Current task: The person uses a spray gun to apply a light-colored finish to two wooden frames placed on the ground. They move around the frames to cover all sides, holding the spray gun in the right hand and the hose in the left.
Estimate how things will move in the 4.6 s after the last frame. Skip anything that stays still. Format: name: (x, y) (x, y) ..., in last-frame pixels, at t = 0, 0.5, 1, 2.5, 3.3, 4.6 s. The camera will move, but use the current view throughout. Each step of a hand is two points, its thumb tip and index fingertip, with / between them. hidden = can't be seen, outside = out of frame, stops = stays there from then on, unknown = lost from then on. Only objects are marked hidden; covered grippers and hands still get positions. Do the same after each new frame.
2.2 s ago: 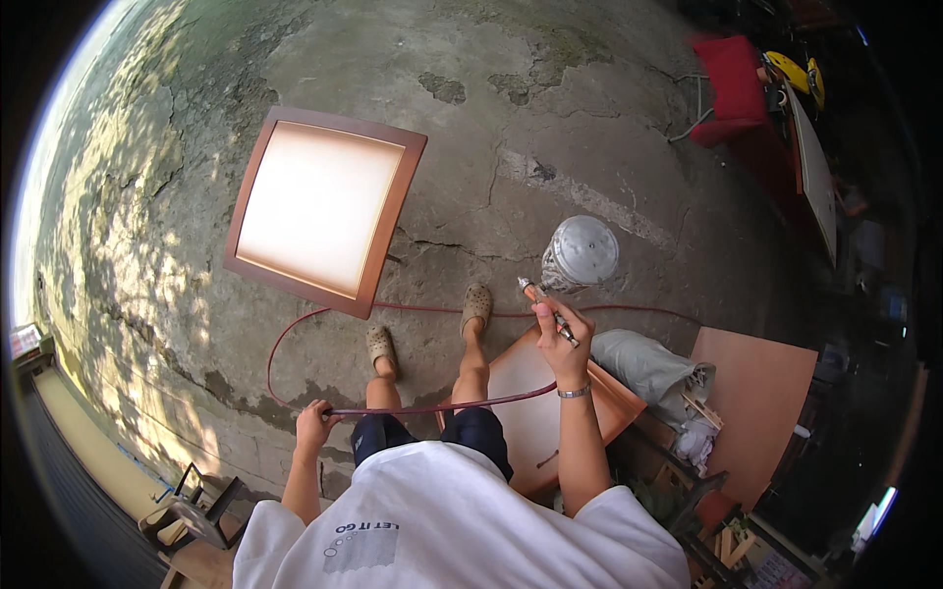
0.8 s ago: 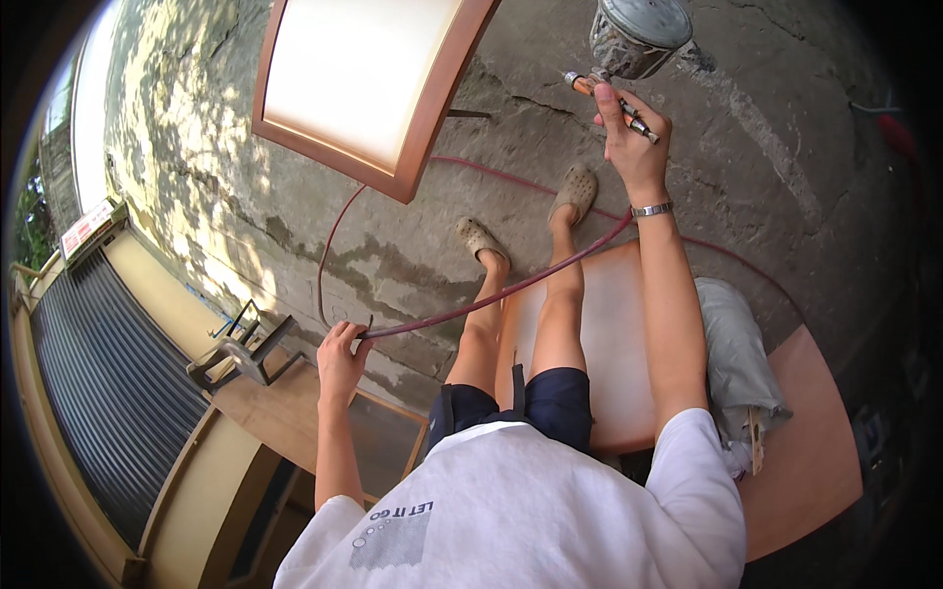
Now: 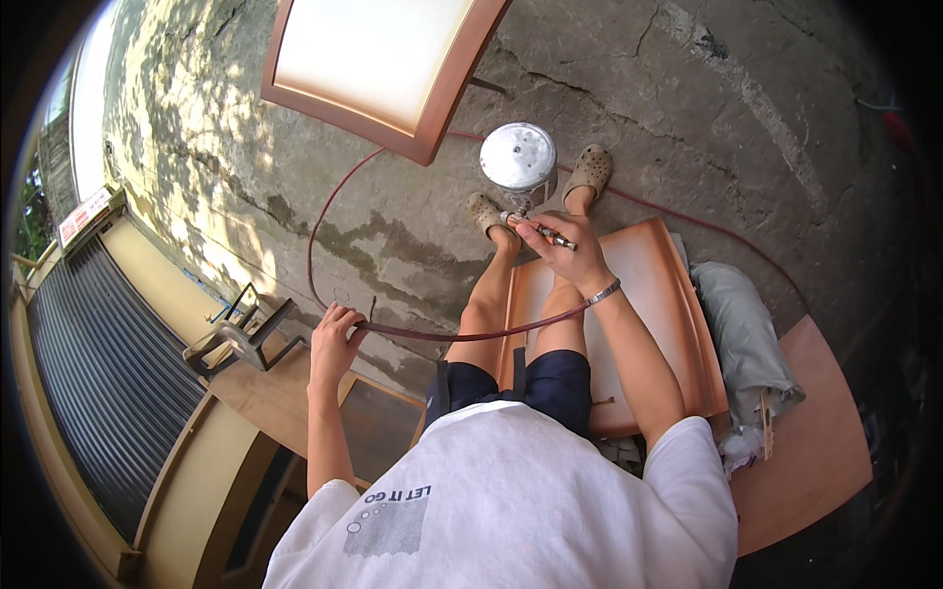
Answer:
spray gun with metal cup: (520, 191) (583, 84) (540, 154) outside (576, 92) (574, 94)
red air hose: (471, 337) (475, 295) (455, 318) (558, 133) (481, 288) (467, 292)
left hand: (365, 330)/(362, 319) (359, 330)/(354, 320) (352, 330)/(349, 317) (397, 284)/(387, 272) (352, 322)/(347, 311) (352, 332)/(346, 322)
right hand: (521, 225)/(525, 219) (556, 108)/(560, 108) (520, 182)/(524, 180) outside (556, 114)/(556, 114) (548, 111)/(548, 109)

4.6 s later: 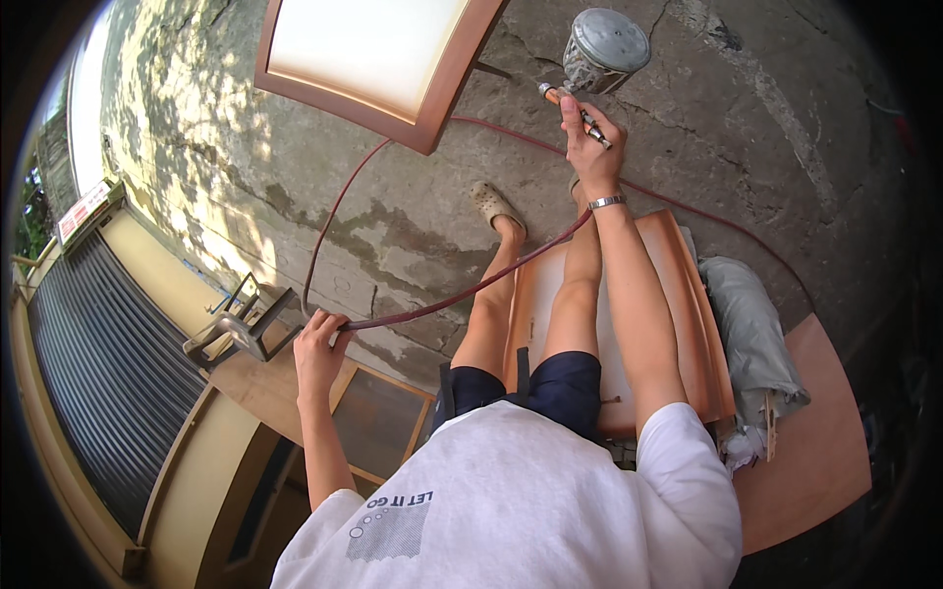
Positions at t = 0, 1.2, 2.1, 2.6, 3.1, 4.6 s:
spray gun with metal cup: (589, 81) outside outside (578, 99) (504, 175) outside
red air hose: (471, 292) (544, 206) (539, 224) (475, 307) (457, 347) (520, 242)
left hand: (350, 330)/(344, 321) (379, 306)/(371, 296) (374, 304)/(367, 293) (351, 333)/(345, 322) (352, 349)/(350, 338) (378, 331)/(370, 320)
right hand: (561, 98)/(561, 96) outside (636, 2)/(626, 11) (557, 128)/(554, 126) (498, 209)/(505, 204) outside

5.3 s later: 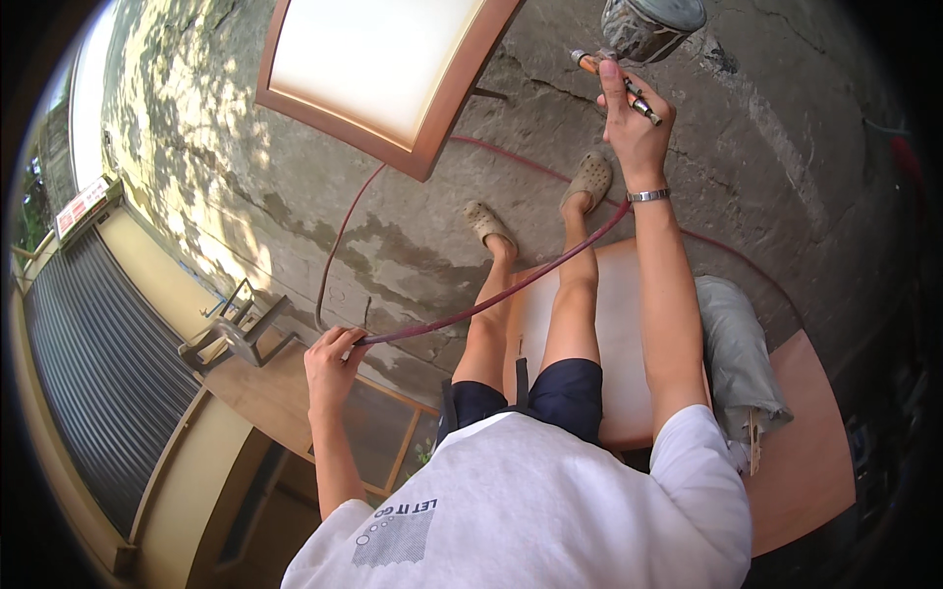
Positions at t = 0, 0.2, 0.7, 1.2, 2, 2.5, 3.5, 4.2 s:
spray gun with metal cup: (631, 53) (569, 130) (497, 201) (614, 46) (645, 30) outside (563, 151) (583, 66)
red air hose: (498, 297) (463, 334) (450, 362) (507, 281) (512, 283) (497, 244) (428, 330) (424, 310)
left hand: (368, 344)/(362, 334) (352, 353)/(349, 340) (352, 356)/(350, 344) (368, 340)/(362, 330) (382, 321)/(378, 307) (382, 323)/(373, 311) (341, 332)/(335, 318) (343, 335)/(337, 321)
right hand: (601, 65)/(598, 67) (542, 159)/(540, 153) (493, 234)/(496, 228) (591, 63)/(585, 66) (615, 64)/(618, 76) outside (534, 183)/(545, 194) (547, 89)/(565, 95)

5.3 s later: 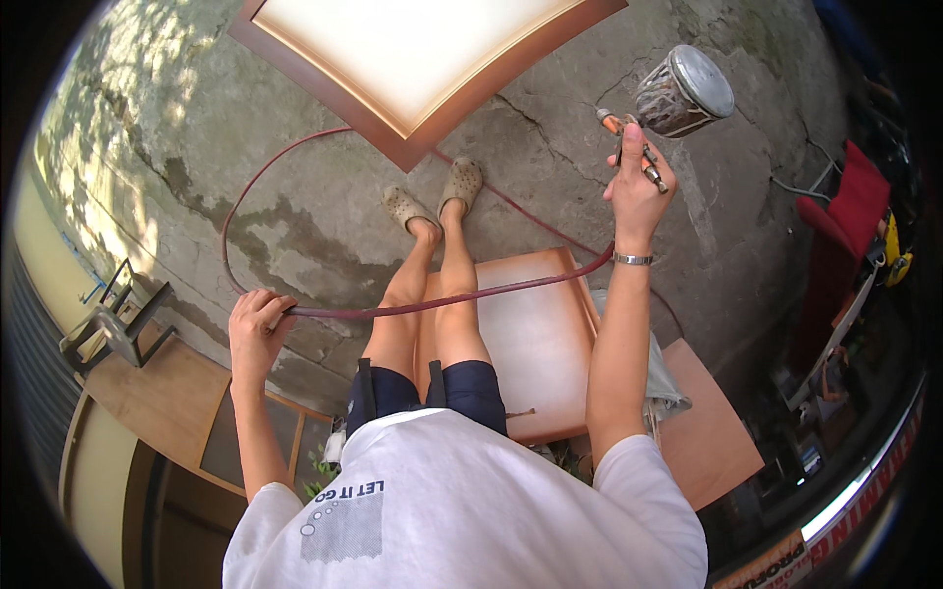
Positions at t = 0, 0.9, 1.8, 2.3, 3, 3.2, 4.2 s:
spray gun with metal cup: (657, 115) (613, 155) (698, 59) (673, 67) (706, 52) (650, 78) (573, 143)
red air hose: (457, 297) (421, 318) (460, 260) (460, 266) (457, 252) (432, 286) (382, 323)
left hand: (293, 317)/(289, 300) (286, 322)/(281, 303) (297, 316)/(289, 299) (301, 309)/(292, 293) (296, 311)/(287, 294) (286, 317)/(278, 299) (268, 326)/(263, 306)
right hand: (628, 124)/(616, 129) (583, 175)/(572, 184) (672, 61)/(656, 74) (647, 75)/(633, 86) (673, 47)/(661, 61) (620, 86)/(612, 96) (529, 169)/(535, 172)

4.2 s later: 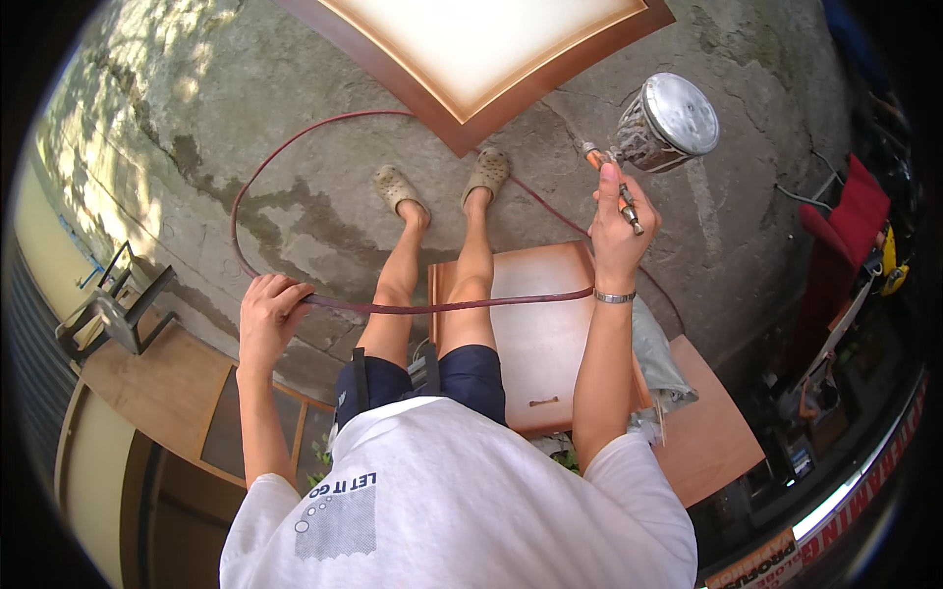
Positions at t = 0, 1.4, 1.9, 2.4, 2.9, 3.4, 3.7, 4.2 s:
spray gun with metal cup: (642, 147) (768, 92) (637, 158) (668, 147) (771, 121) (659, 164) (588, 214) (704, 172)
red air hose: (451, 306) (548, 217) (465, 305) (493, 303) (569, 226) (489, 303) (457, 339) (495, 289)
left hand: (309, 309)/(307, 287) (353, 278)/(346, 261) (319, 294)/(318, 275) (328, 300)/(327, 281) (364, 283)/(359, 265) (324, 291)/(324, 272) stops
right hand: (605, 167)/(602, 169) (743, 80)/(726, 84) (604, 179)/(599, 183) (637, 163)/(628, 165) (752, 106)/(729, 110) (633, 176)/(619, 174) (565, 239)/(562, 235) (671, 172)/(660, 169)

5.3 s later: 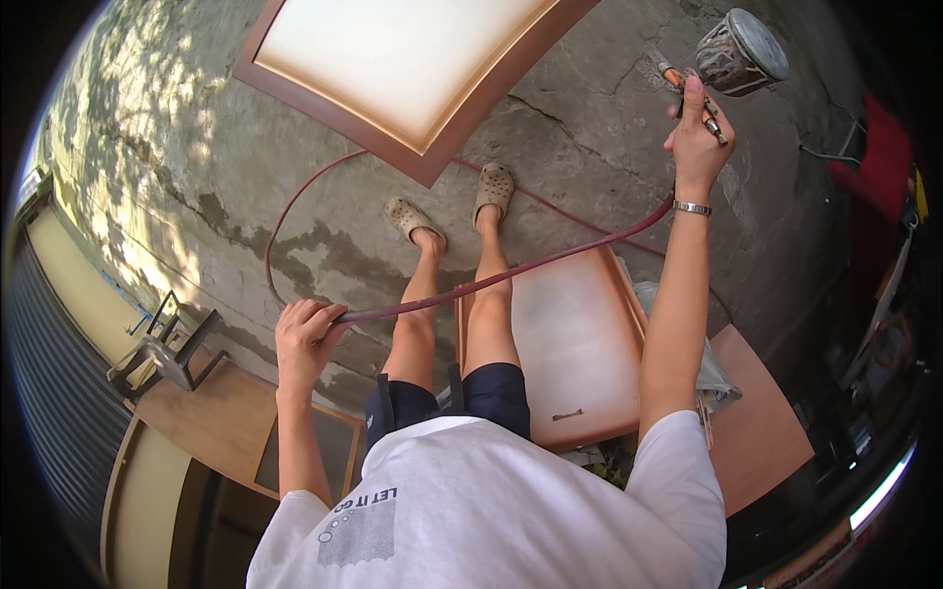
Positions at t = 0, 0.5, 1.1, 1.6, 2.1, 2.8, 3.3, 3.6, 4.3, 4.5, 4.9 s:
spray gun with metal cup: (716, 77) (708, 99) (557, 219) (729, 55) (638, 97) (598, 111) (742, 60) (717, 101) (488, 230) (473, 342) (412, 546)
red air hose: (510, 274) (497, 285) (428, 365) (486, 265) (450, 312) (427, 324) (472, 233) (467, 261) (288, 316) (278, 340) (245, 390)
left hand: (348, 325)/(340, 310) (351, 323)/(342, 307) (320, 339)/(316, 323) (337, 327)/(328, 313) (323, 333)/(316, 317) (311, 335)/(305, 319) (344, 322)/(334, 312) (365, 330)/(357, 323) (229, 271)/(219, 267) (226, 254)/(218, 244) (197, 229)/(192, 215)
right hand: (689, 78)/(678, 87) (680, 102)/(665, 112) (529, 258)/(532, 253) (696, 51)/(683, 63) (608, 117)/(601, 131) (561, 141)/(565, 146) (724, 48)/(694, 57) (702, 98)/(677, 99) (399, 244)/(433, 227) (394, 341)/(412, 313) (340, 522)/(358, 485)

